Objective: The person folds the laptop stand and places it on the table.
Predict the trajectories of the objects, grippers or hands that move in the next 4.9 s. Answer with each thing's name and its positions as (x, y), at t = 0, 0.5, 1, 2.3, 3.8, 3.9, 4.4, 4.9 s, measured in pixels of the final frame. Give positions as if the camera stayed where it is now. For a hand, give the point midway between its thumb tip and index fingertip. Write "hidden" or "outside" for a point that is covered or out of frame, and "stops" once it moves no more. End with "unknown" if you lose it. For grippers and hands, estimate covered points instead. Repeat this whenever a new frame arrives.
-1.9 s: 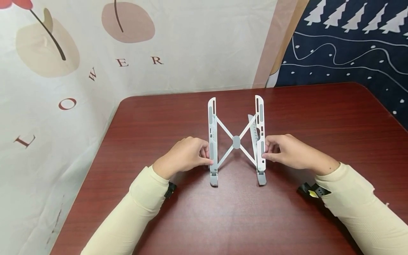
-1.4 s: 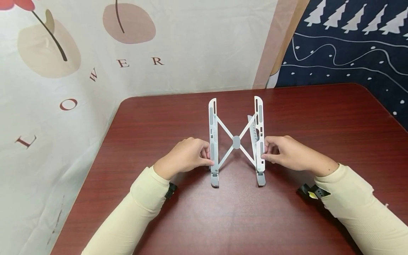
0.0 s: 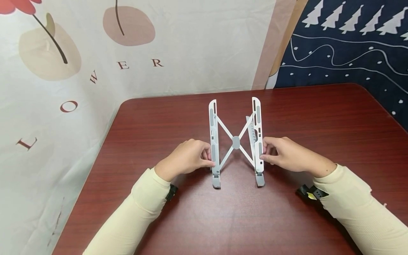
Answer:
left hand: (206, 164) (208, 166) (209, 166) (212, 168) stops
right hand: (258, 157) (257, 158) (255, 159) (253, 161) (251, 162) stops

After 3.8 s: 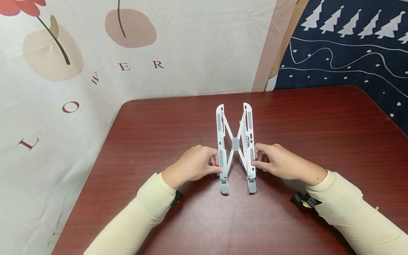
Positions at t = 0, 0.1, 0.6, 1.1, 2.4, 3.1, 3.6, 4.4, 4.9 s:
right hand: (250, 163) (250, 163) (248, 164) (247, 164) (245, 166) (243, 167) (242, 168) (240, 169) (239, 170)

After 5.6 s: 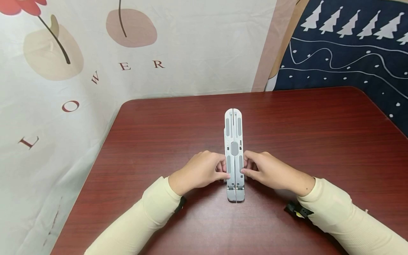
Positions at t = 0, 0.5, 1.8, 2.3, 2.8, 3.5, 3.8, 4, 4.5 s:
right hand: (238, 170) (238, 170) (240, 160) (239, 116) (229, 111) (228, 111) (230, 111) (231, 111) (237, 111)

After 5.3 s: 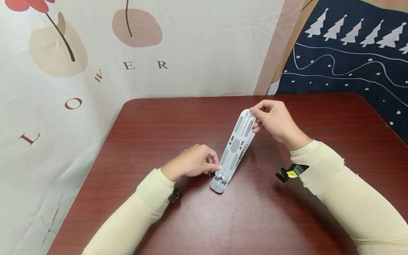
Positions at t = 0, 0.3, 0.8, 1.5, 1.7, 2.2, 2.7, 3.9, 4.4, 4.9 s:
left hand: (213, 170) (212, 168) (213, 166) (215, 166) (215, 166) (212, 168) (208, 180) (204, 183) stops
right hand: (245, 112) (246, 111) (250, 113) (257, 117) (259, 116) (261, 128) (256, 131) (255, 136) (258, 139) (258, 139)

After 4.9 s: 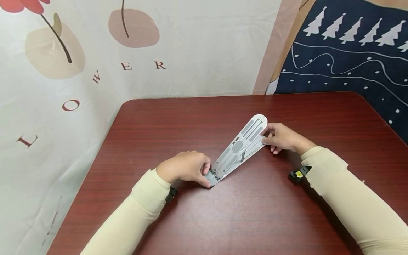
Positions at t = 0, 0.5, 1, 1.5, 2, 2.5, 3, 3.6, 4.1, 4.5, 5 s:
left hand: (200, 182) (199, 180) (198, 176) (196, 174) (195, 169) (195, 161) (195, 155) (193, 147) (195, 142) (197, 139) (199, 136)
right hand: (257, 139) (259, 142) (262, 146) (263, 148) (264, 149) (265, 149) (266, 152) (265, 156) (263, 159) (262, 161) (261, 164)

